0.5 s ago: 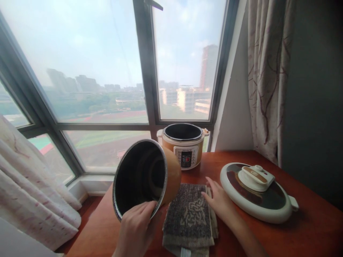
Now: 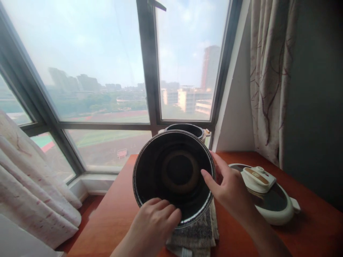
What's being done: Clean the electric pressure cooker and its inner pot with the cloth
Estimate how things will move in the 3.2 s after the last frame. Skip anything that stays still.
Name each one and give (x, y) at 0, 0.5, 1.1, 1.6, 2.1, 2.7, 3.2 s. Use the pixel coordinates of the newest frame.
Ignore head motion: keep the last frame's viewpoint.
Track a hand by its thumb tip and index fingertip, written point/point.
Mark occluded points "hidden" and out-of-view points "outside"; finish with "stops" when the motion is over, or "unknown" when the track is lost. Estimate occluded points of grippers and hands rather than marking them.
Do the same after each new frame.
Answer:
golden inner pot with black interior: (175, 177) (184, 125) (186, 118) (185, 124) (186, 131) (187, 137) (187, 138)
gold and white pressure cooker body: (188, 130) (188, 130) (188, 130) (188, 130) (184, 153) (186, 157) (186, 160)
left hand: (174, 212)/(173, 224) (170, 146)/(172, 132) (172, 120)/(173, 117) (170, 127)/(172, 125) (170, 134)/(171, 134) (171, 138)/(171, 135) (171, 138)/(171, 135)
right hand: (203, 170)/(206, 152) (213, 126)/(209, 121) (205, 116)/(205, 111) (203, 124)/(203, 117) (202, 133)/(201, 130) (204, 138)/(203, 136) (205, 138)/(203, 135)

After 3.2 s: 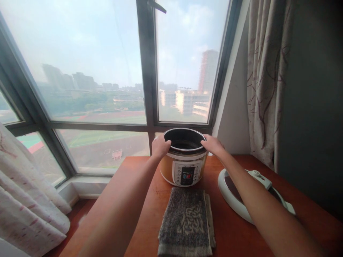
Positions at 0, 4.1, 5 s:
white and brown cooker lid: (251, 196) (181, 138) (182, 139)
left hand: (168, 141)/(168, 138) (159, 141)/(159, 143) (159, 141)/(159, 143)
right hand: (203, 142)/(201, 138) (175, 125)/(182, 124) (175, 126)/(181, 126)

